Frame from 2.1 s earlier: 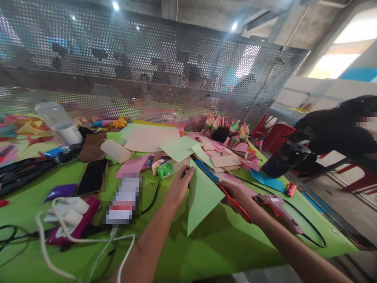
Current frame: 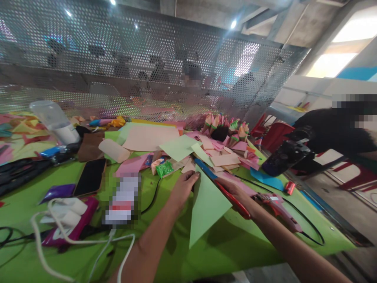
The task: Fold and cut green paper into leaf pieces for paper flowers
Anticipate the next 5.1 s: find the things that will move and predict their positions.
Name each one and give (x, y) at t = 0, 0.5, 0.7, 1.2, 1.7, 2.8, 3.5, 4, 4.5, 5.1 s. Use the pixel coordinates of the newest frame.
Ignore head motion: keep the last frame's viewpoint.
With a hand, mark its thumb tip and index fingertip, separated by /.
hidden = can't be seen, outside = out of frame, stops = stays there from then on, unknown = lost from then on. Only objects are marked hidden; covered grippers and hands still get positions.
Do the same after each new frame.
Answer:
light green creased paper square: (207, 206) (207, 206) (206, 206) (204, 198) (198, 192) (202, 186) (207, 218) (204, 213) stops
scissors with red and yellow handles: (229, 196) (229, 196) (229, 196) (218, 163) (223, 166) stops
left hand: (201, 173)/(199, 181) (202, 174)/(199, 181) (202, 174)/(199, 182) (198, 169)/(195, 176) (192, 166)/(190, 167) (200, 189)/(194, 180) (203, 258)/(213, 235) (192, 222)/(190, 223) (188, 213)/(184, 211) (188, 209)/(184, 210)
right hand: (215, 189)/(209, 188) (215, 190)/(210, 189) (215, 191)/(211, 190) (218, 166)/(217, 158) (209, 181)/(213, 190) (226, 203)/(208, 184) (232, 237)/(217, 232) (220, 213)/(223, 216) (222, 208)/(214, 206) (223, 206)/(214, 205)

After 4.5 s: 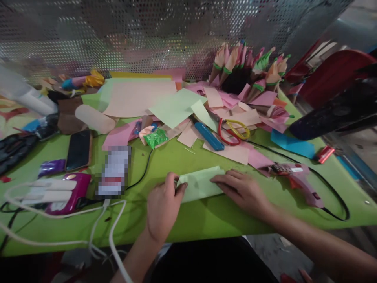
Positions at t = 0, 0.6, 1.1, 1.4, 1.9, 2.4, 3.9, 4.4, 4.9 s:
light green creased paper square: (200, 185) (200, 184) (200, 184) (199, 183) (200, 182) (198, 182) (202, 188) (188, 190) (200, 182)
left hand: (182, 185)/(178, 183) (181, 182)/(177, 183) (181, 182)/(177, 182) (181, 181)/(179, 184) (184, 189)/(192, 185) (200, 216)/(205, 191) (205, 235)/(200, 197) (203, 231)/(199, 199) (195, 220)/(198, 195)
right hand: (220, 182)/(211, 178) (221, 179)/(211, 177) (221, 178)/(212, 176) (220, 177)/(212, 175) (220, 177)/(212, 175) (219, 178)/(213, 175) (131, 191)/(126, 190) (165, 198)/(155, 193) (215, 224)/(203, 196)

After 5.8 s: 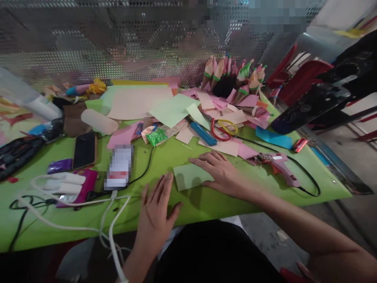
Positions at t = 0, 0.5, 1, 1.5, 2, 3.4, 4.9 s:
light green creased paper square: (193, 175) (199, 186) (202, 188) (197, 176) stops
left hand: (176, 199)/(172, 175) (177, 196)/(192, 182) (183, 203)/(197, 196) (184, 185)/(184, 185) (182, 182)/(178, 166) (181, 180)/(183, 172) (189, 211)/(191, 188)
right hand: (203, 179)/(189, 160) (219, 172)/(208, 183) (228, 188)/(208, 186) (218, 179)/(215, 179) (217, 177)/(209, 176) (216, 175)/(208, 172) (224, 202)/(212, 189)

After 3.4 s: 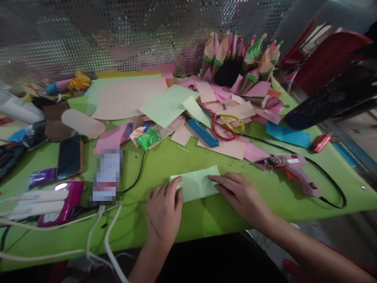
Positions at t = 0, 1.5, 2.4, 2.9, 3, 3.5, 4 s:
light green creased paper square: (196, 184) (196, 184) (191, 191) (190, 187) (190, 180) (203, 150) (202, 148)
left hand: (177, 190)/(180, 179) (187, 224)/(189, 199) (178, 185)/(177, 174) (190, 146)/(191, 145) (193, 142)/(196, 138) (190, 156)/(191, 144) (188, 153)/(186, 145)
right hand: (218, 184)/(208, 179) (227, 214)/(213, 200) (209, 191)/(195, 172) (212, 186)/(199, 183) (216, 175)/(208, 182) (227, 143)/(221, 146) (225, 142)/(221, 127)

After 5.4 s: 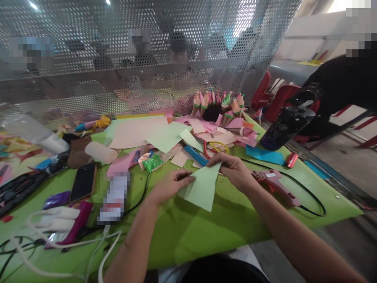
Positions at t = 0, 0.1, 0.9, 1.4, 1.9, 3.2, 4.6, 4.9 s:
light green creased paper square: (202, 186) (202, 184) (204, 184) (208, 186) (212, 173) (198, 166) (209, 168) (209, 169)
left hand: (197, 178)/(197, 178) (197, 179)/(196, 180) (198, 176)/(199, 180) (200, 176)/(199, 183) (199, 179)/(193, 186) (187, 168)/(188, 173) (190, 171)/(193, 172) (190, 170)/(192, 172)
right hand: (213, 168)/(207, 166) (212, 166)/(205, 155) (204, 169)/(206, 165) (213, 156)/(213, 161) (210, 161)/(212, 161) (210, 161)/(212, 159) (202, 170)/(199, 170) (200, 173)/(198, 170)

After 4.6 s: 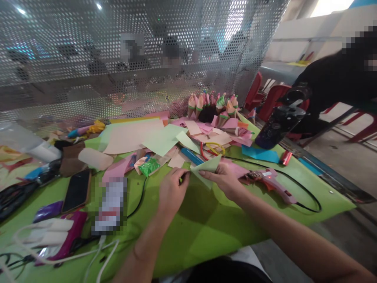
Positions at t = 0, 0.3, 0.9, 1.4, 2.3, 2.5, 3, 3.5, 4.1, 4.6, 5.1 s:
left hand: (187, 174)/(191, 175) (188, 172)/(190, 175) (194, 173)/(195, 170) (197, 177)/(197, 165) (196, 177)/(198, 166) (197, 178)/(199, 166) (199, 180)/(198, 165) (197, 181)/(196, 165) (198, 178)/(198, 166) (197, 178)/(196, 167) (195, 177)/(195, 167)
right hand: (199, 172)/(197, 173) (197, 175)/(196, 173) (197, 173)/(195, 172) (199, 168)/(199, 169) (198, 169)/(200, 170) (198, 169)/(199, 169) (197, 171)/(199, 167) (197, 171)/(199, 169) (199, 167)/(201, 166) (199, 168)/(199, 167) (198, 169)/(201, 170)

